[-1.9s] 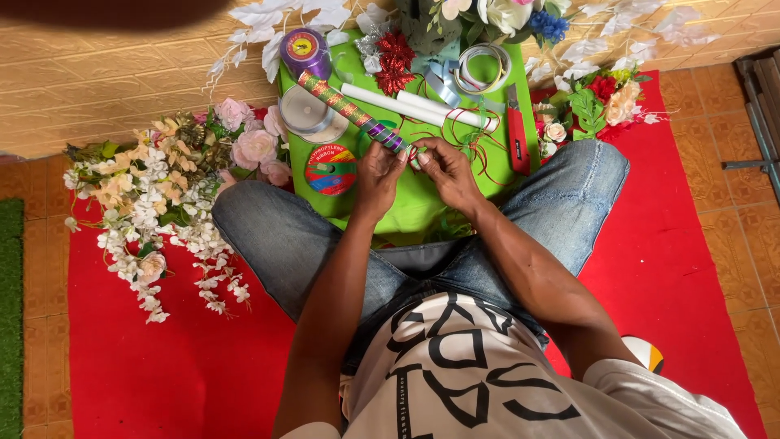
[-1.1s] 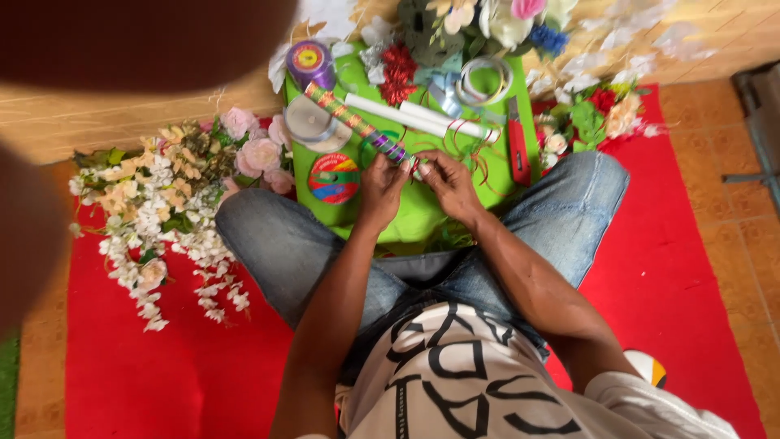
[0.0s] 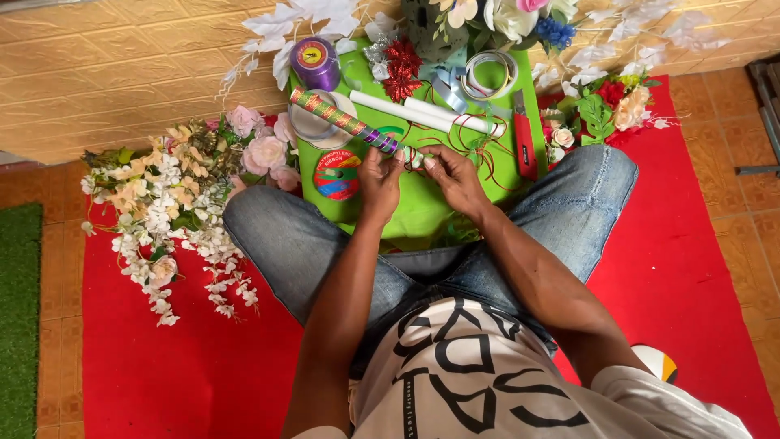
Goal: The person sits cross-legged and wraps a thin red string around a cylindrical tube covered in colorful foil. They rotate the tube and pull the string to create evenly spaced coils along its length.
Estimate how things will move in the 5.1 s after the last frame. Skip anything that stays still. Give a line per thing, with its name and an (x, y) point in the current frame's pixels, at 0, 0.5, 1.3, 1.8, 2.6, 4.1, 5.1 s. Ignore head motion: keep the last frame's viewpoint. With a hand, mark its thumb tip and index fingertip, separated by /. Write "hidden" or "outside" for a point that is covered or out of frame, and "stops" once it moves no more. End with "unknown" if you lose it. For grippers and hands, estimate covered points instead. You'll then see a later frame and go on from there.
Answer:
colorful foil-covered tube: (355, 127) (342, 134) (345, 139) (351, 141) (364, 145) (341, 151) (342, 148)
thin red string: (470, 149) (468, 149) (464, 151) (468, 150) (473, 153) (457, 156) (456, 155)
left hand: (402, 152)/(397, 142) (390, 150)/(382, 135) (393, 149)/(385, 139) (401, 152)/(394, 143) (415, 161)/(407, 144) (392, 151)/(386, 140) (393, 150)/(389, 143)
right hand: (426, 160)/(417, 151) (424, 164)/(417, 155) (416, 174)/(411, 172) (423, 162)/(421, 149) (422, 164)/(425, 145) (412, 179)/(416, 198) (406, 188)/(426, 206)

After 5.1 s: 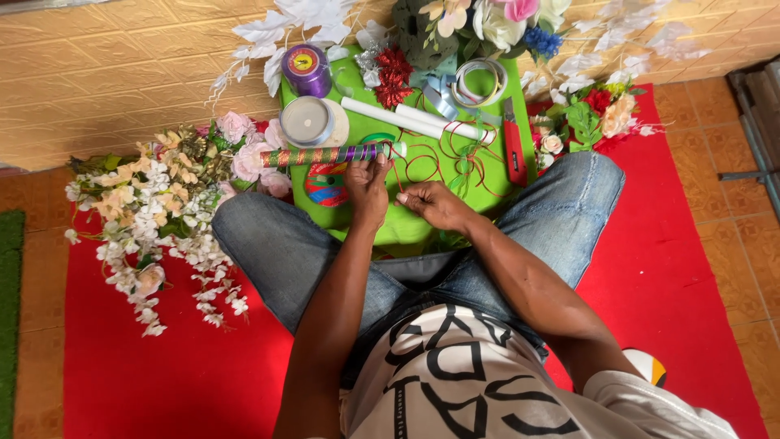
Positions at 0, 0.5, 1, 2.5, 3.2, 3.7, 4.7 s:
colorful foil-covered tube: (333, 155) (333, 152) (333, 152) (342, 159) (353, 166) (341, 166) (357, 167)
left hand: (384, 157)/(379, 150) (385, 156)/(381, 149) (382, 159)/(380, 152) (391, 162)/(389, 155) (408, 169)/(407, 161) (389, 166)/(387, 157) (408, 175)/(403, 161)
right hand: (397, 195)/(416, 213) (398, 196)/(408, 212) (401, 195)/(407, 211) (409, 181)/(411, 159) (417, 167)/(420, 169) (410, 181)/(407, 177) (408, 166)/(412, 149)

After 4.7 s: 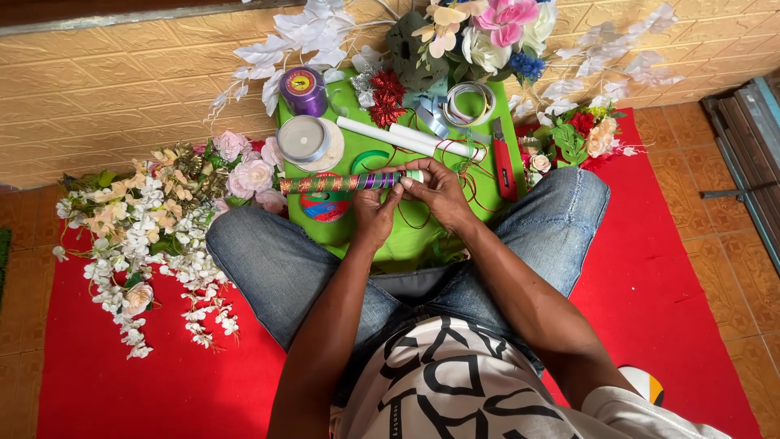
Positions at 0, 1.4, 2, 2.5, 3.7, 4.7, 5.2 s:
colorful foil-covered tube: (351, 183) (349, 183) (339, 169) (348, 130) (343, 141) (354, 144) (359, 146)
thin red string: (451, 185) (451, 186) (450, 177) (428, 171) (440, 166) stops
left hand: (402, 191)/(396, 177) (404, 185)/(397, 172) (394, 173)/(394, 164) (388, 163)/(387, 156) (383, 176)/(383, 165) (391, 179)/(395, 167) (395, 185)/(395, 175)
right hand: (401, 182)/(405, 166) (410, 177)/(407, 169) (398, 189)/(396, 167) (417, 167)/(414, 168) (404, 184)/(402, 170) (413, 179)/(409, 175) (403, 184)/(401, 181)

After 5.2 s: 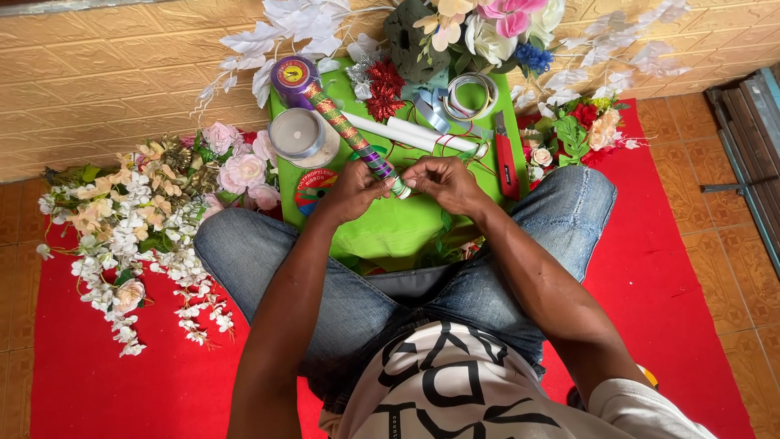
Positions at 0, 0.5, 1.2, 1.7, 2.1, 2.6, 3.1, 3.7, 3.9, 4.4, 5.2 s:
colorful foil-covered tube: (357, 141) (357, 143) (361, 148) (356, 145) (347, 147) (334, 151) (342, 148) (357, 152) stops
left hand: (395, 182)/(395, 171) (395, 180)/(395, 168) (406, 192)/(403, 173) (402, 186)/(400, 167) (397, 179)/(393, 163) (392, 169)/(382, 155) (397, 179)/(390, 164) (403, 185)/(399, 170) stops

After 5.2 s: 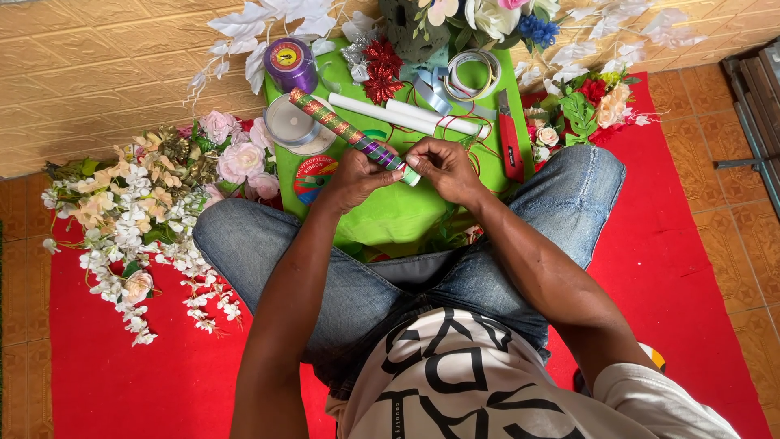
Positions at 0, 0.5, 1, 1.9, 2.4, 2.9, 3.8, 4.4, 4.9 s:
colorful foil-covered tube: (355, 138) (355, 140) (350, 142) (338, 141) (345, 140) (352, 145) (335, 142) (347, 142) (355, 142)
left hand: (403, 176)/(398, 155) (403, 178)/(399, 157) (402, 178)/(398, 155) (396, 158)/(386, 144) (399, 168)/(391, 151) (402, 177)/(397, 156) (393, 152)/(381, 139) (402, 167)/(393, 150) (403, 172)/(397, 155)
right hand: (407, 160)/(408, 163) (406, 158)/(407, 163) (407, 162)/(406, 164) (408, 158)/(403, 162) (412, 152)/(406, 153) (408, 158)/(409, 161) (400, 166)/(393, 170) (412, 153)/(411, 156) (413, 153)/(414, 154)

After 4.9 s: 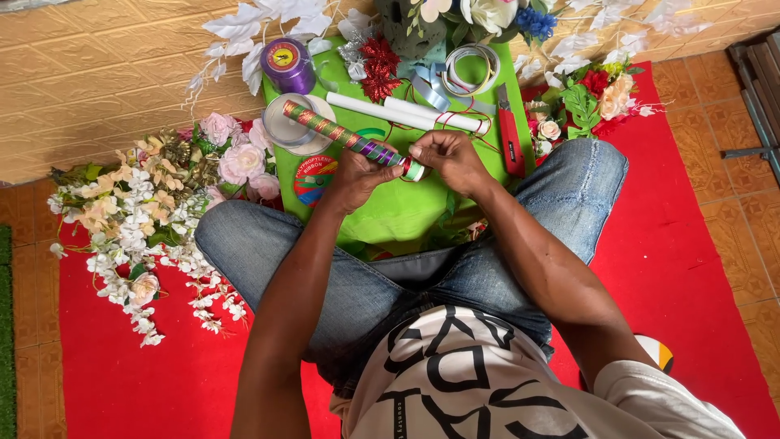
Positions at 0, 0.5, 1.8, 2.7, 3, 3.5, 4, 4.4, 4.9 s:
colorful foil-covered tube: (353, 141) (348, 144) (343, 141) (340, 147) (336, 145) (334, 145) (341, 144) (350, 145) (338, 147)
left hand: (402, 170)/(396, 153) (394, 161)/(390, 144) (401, 159)/(389, 152) (391, 156)/(383, 144) (392, 150)/(381, 140) (394, 148)/(381, 144) (402, 159)/(390, 155) (407, 165)/(396, 157) (392, 153)/(383, 146)
right hand: (412, 151)/(413, 152) (408, 153)/(408, 155) (411, 153)/(408, 155) (404, 153)/(404, 156) (398, 161)/(396, 164) (402, 161)/(399, 163) (412, 150)/(411, 153) (416, 146)/(418, 150) (397, 161)/(396, 170)

